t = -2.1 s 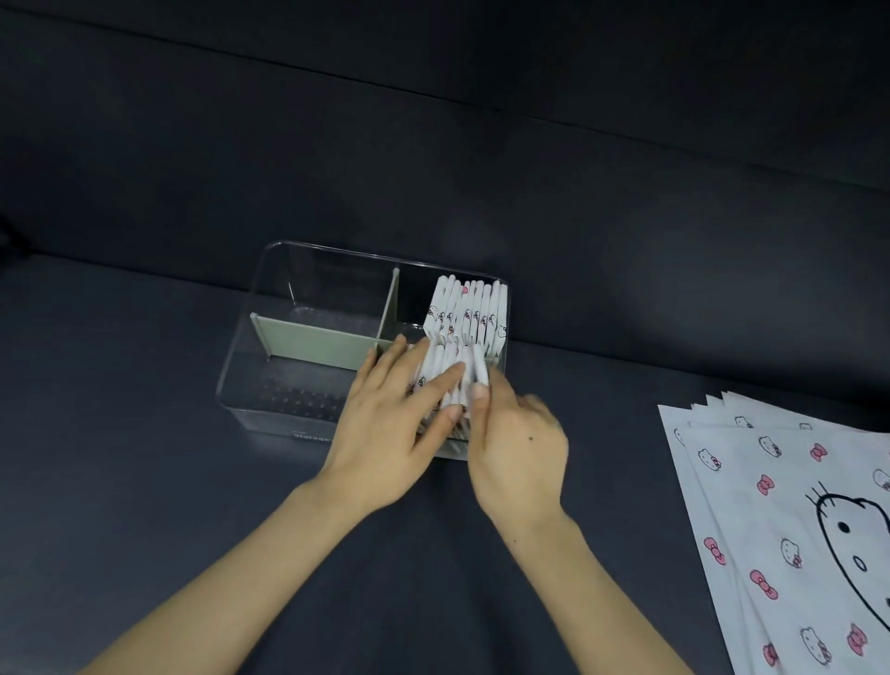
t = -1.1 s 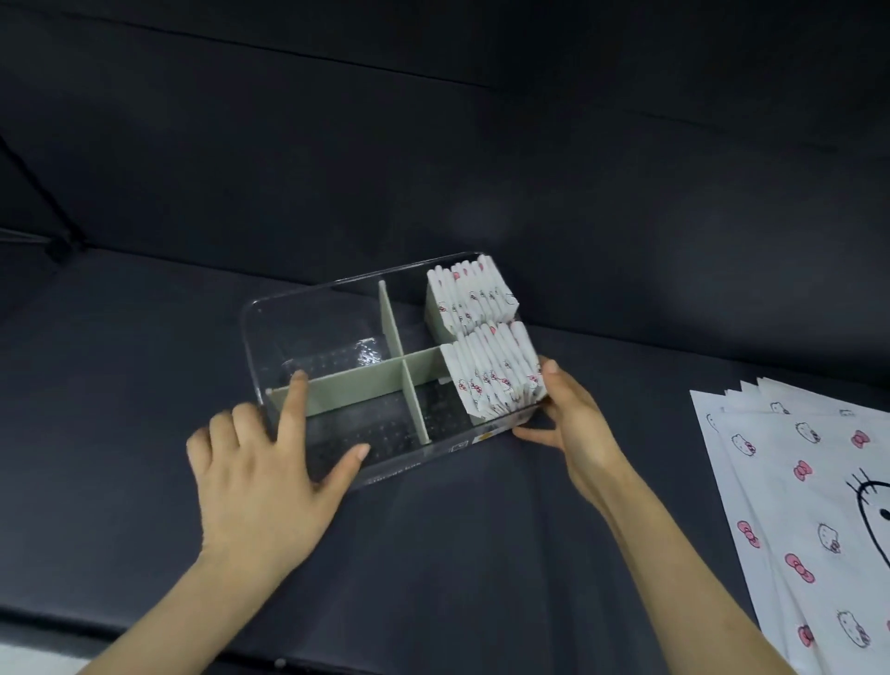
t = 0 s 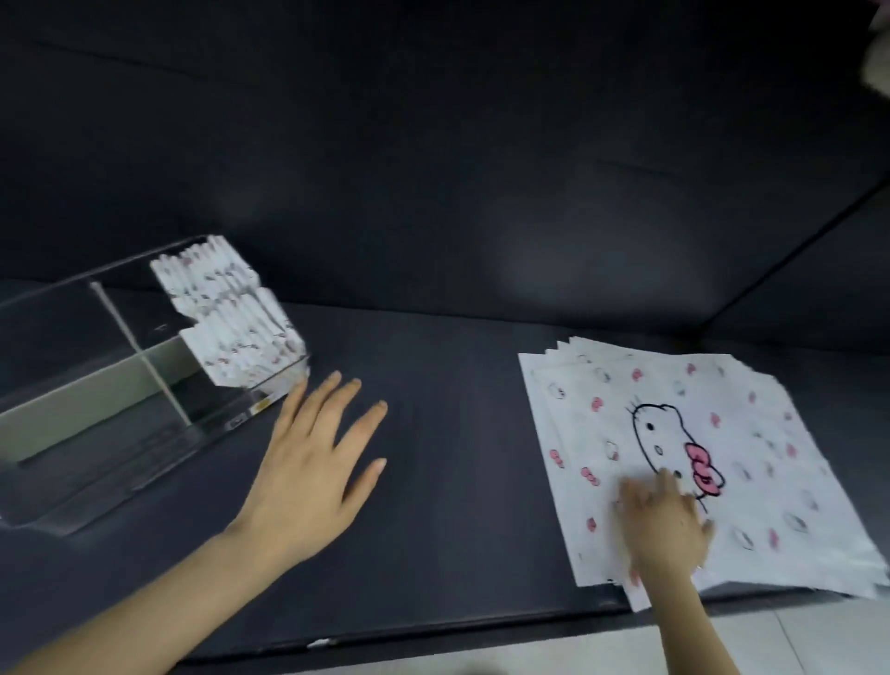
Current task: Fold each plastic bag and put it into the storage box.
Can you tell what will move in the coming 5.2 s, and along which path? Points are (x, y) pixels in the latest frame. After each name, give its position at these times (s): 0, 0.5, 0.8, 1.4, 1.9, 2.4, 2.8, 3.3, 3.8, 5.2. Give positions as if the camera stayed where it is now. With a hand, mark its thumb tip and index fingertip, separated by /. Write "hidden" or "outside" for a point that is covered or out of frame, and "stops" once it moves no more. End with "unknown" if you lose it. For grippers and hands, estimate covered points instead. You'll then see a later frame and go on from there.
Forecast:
white Hello Kitty plastic bag: (702, 470) (688, 490) (619, 535) (603, 536) (566, 521) (517, 526) (498, 525) (494, 527) (496, 538) (479, 461)
left hand: (378, 453)/(371, 408) (478, 450)/(467, 428) (428, 490)/(438, 426) (416, 433)/(420, 425) (345, 421)/(340, 425) (333, 454)/(319, 443) (432, 528)/(417, 491) (423, 545)/(413, 490) (433, 554)/(414, 487) (350, 439)/(358, 445)
right hand: (628, 480)/(651, 479) (583, 499)/(567, 492) (519, 539)/(524, 554) (658, 475)/(608, 494) (534, 469)/(533, 479) (561, 475)/(593, 501) (558, 470)/(586, 498) (561, 463)/(587, 491) (506, 571)/(494, 527) (550, 448)/(551, 440)

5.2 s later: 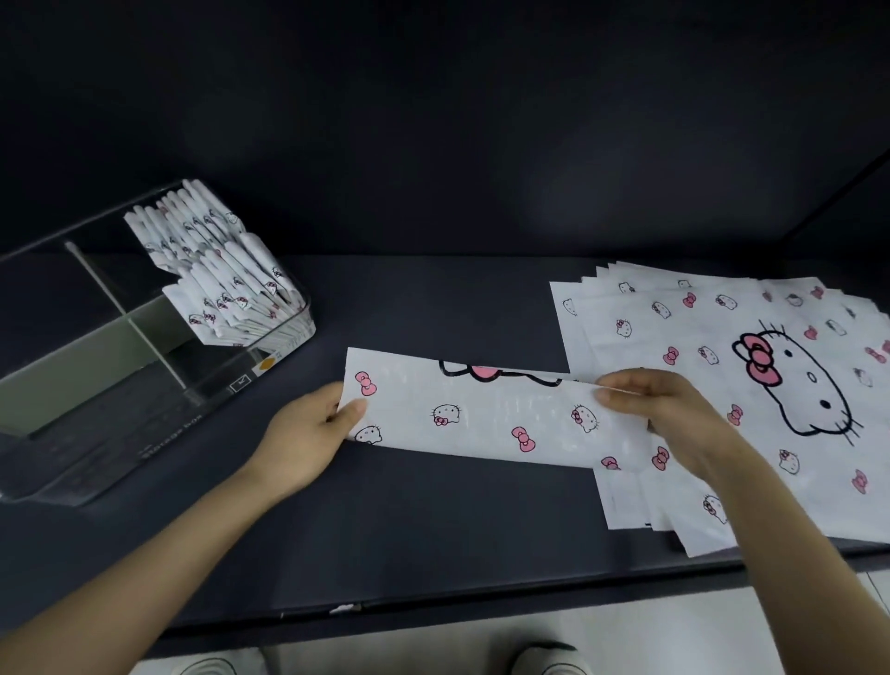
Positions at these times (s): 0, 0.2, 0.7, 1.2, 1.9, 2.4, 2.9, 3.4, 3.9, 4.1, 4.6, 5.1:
white Hello Kitty plastic bag: (489, 415) (484, 407) (478, 406) (478, 405) (483, 411) (490, 447) (475, 446) (453, 386) (467, 403) stops
left hand: (362, 397)/(372, 402) (355, 391)/(351, 401) (429, 402)/(415, 379) (448, 419)/(419, 377) (447, 421)/(424, 375) (440, 433)/(452, 369) (468, 518)/(492, 463) (438, 407)/(465, 409) (440, 405)/(409, 358) (437, 408)/(433, 367) (464, 418)/(456, 374) (469, 421)/(470, 368)
right hand: (591, 395)/(591, 387) (583, 376)/(587, 371) (579, 369)/(576, 371) (468, 405)/(476, 367) (529, 393)/(539, 363) (536, 456)/(542, 431) (512, 500)/(509, 485) (497, 418)/(494, 409) (499, 405)/(508, 409) (507, 408)/(511, 413) (504, 405)/(510, 407) (524, 428)/(539, 386)

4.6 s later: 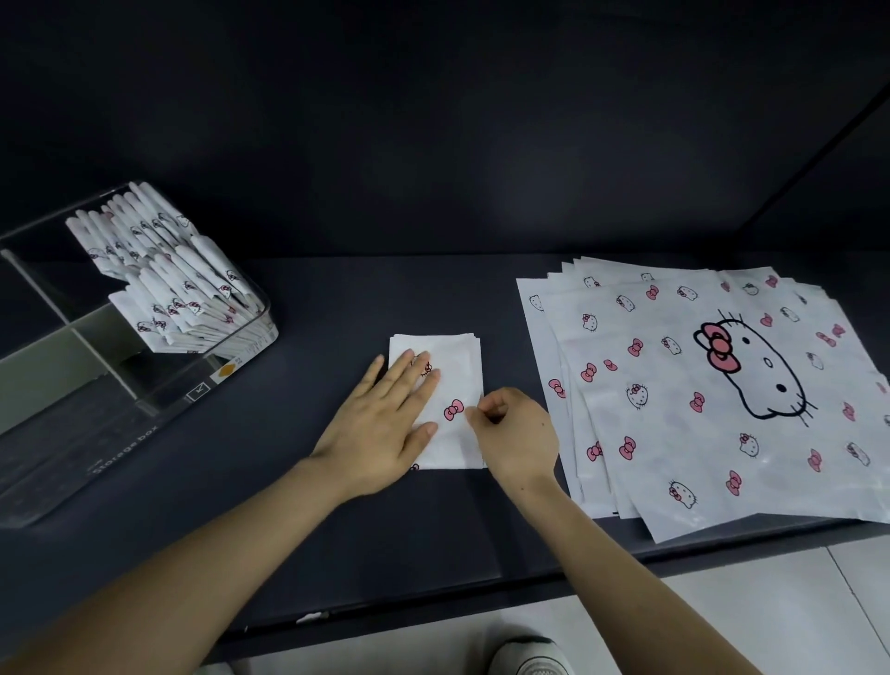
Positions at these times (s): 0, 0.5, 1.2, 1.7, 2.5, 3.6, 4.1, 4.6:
white Hello Kitty plastic bag: (438, 402) (438, 401) (439, 401) (446, 391) (442, 382) (448, 387) (447, 396) (381, 384)
left hand: (433, 417)/(425, 374) (437, 420)/(439, 367) (434, 416)/(436, 361) (409, 395)/(410, 410) (394, 363)/(389, 387) (434, 379)/(436, 336) (444, 386)/(404, 317) (341, 359)/(349, 363)
right hand: (473, 402)/(480, 404) (492, 424)/(507, 382) (458, 450)/(462, 436) (461, 405)/(464, 387) (474, 362)/(483, 379) (461, 375)/(469, 336) (463, 401)/(480, 387) (380, 405)/(371, 361)

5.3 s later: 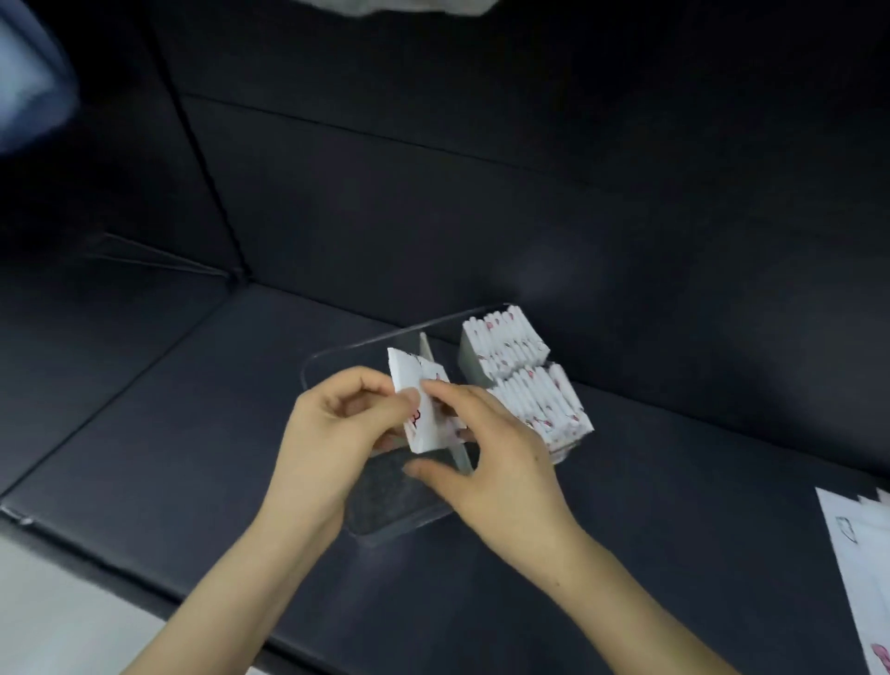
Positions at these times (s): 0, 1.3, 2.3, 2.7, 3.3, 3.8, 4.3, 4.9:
white Hello Kitty plastic bag: (420, 399) (354, 402) (382, 389) stops
white Hello Kitty plastic bag: outside outside outside outside outside outside outside (815, 651)
left hand: (415, 394)/(411, 402) (342, 467)/(338, 380) (519, 446)/(532, 433) (672, 595)/(668, 564) (742, 664)/(739, 552) (761, 650)/(727, 610) (647, 506)/(634, 524) (675, 614)/(658, 570)
right hand: (403, 457)/(411, 376) (334, 412)/(339, 372) (612, 486)/(596, 460) outside outside outside outside outside

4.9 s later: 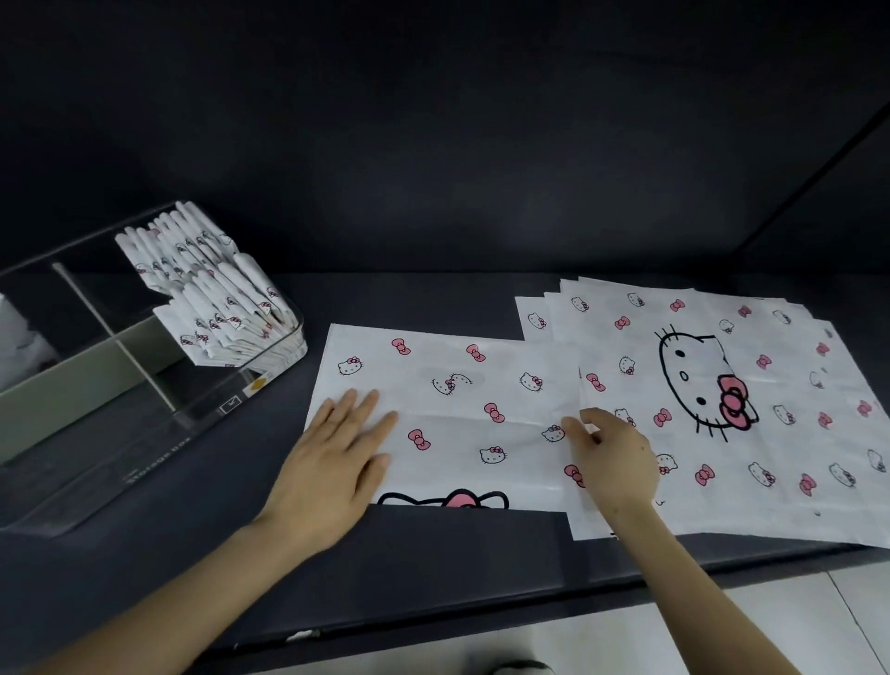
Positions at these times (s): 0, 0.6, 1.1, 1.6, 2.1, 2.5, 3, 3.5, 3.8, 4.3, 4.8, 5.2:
white Hello Kitty plastic bag: (452, 422) (451, 423) (451, 424) (454, 454) (458, 428) (456, 425) (459, 423) (457, 421) (464, 427) (464, 441) (473, 473) (463, 419)
left hand: (387, 446)/(388, 416) (403, 478)/(387, 411) (402, 478)/(392, 409) (337, 517)/(366, 450) (340, 397)/(324, 424) (348, 378)/(325, 385) (424, 416)/(415, 379) (435, 431)/(419, 372) (433, 432)/(421, 368) (428, 434)/(432, 368) (471, 538)/(492, 470) (453, 453)/(429, 497)
right hand: (572, 413)/(577, 414) (416, 483)/(415, 435) (545, 511)/(533, 468) (544, 471)/(540, 486) (572, 413)/(570, 421) (574, 419)/(600, 446) (573, 411)/(599, 437) (449, 428)/(451, 408) (555, 451)/(556, 432) (536, 444)/(549, 427) (531, 518)/(560, 524) (555, 404)/(533, 422)

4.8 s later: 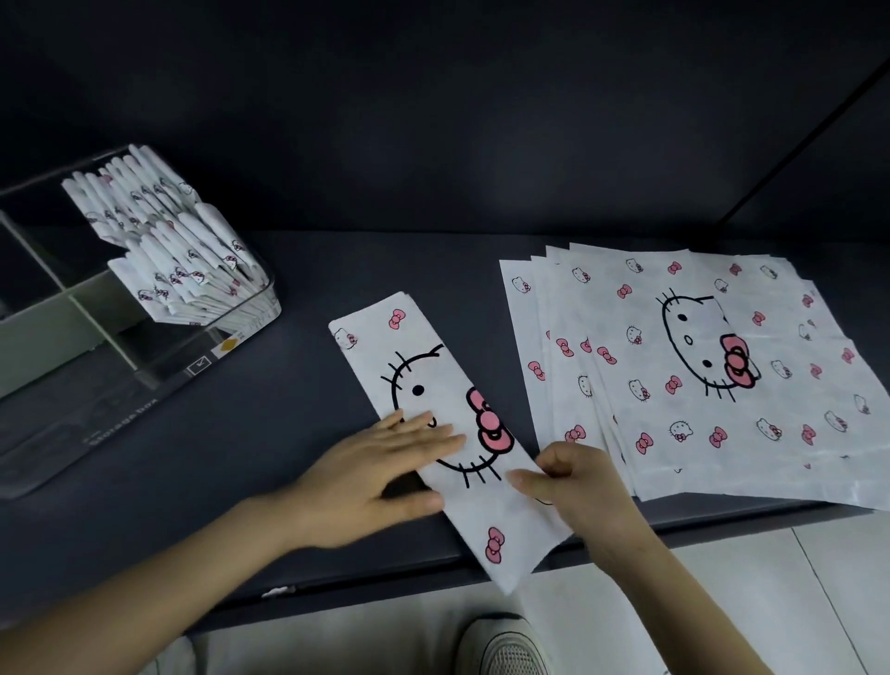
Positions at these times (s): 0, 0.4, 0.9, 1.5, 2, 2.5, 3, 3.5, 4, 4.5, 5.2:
white Hello Kitty plastic bag: (448, 431) (437, 375) (426, 355) (436, 379) (436, 389) (435, 392) (434, 395) (433, 392) (436, 364) (427, 357) (436, 363)
left hand: (446, 496)/(470, 431) (430, 414)/(406, 458) (399, 397)/(428, 405) (410, 396)/(400, 407) (400, 413)/(403, 394) (402, 423)/(430, 383) (406, 429)/(432, 382) (403, 431)/(420, 400) (402, 371)/(379, 400) (393, 348)/(376, 328) (410, 363)/(408, 335)
right hand: (509, 479)/(537, 484) (535, 365)/(512, 383) (449, 417)/(441, 389) (467, 415)/(488, 443) (472, 403)/(498, 442) (473, 409)/(490, 439) (457, 431)/(457, 395) (457, 440)/(457, 440) (457, 383)/(456, 365) (466, 346)/(473, 377) (470, 358)/(470, 329)

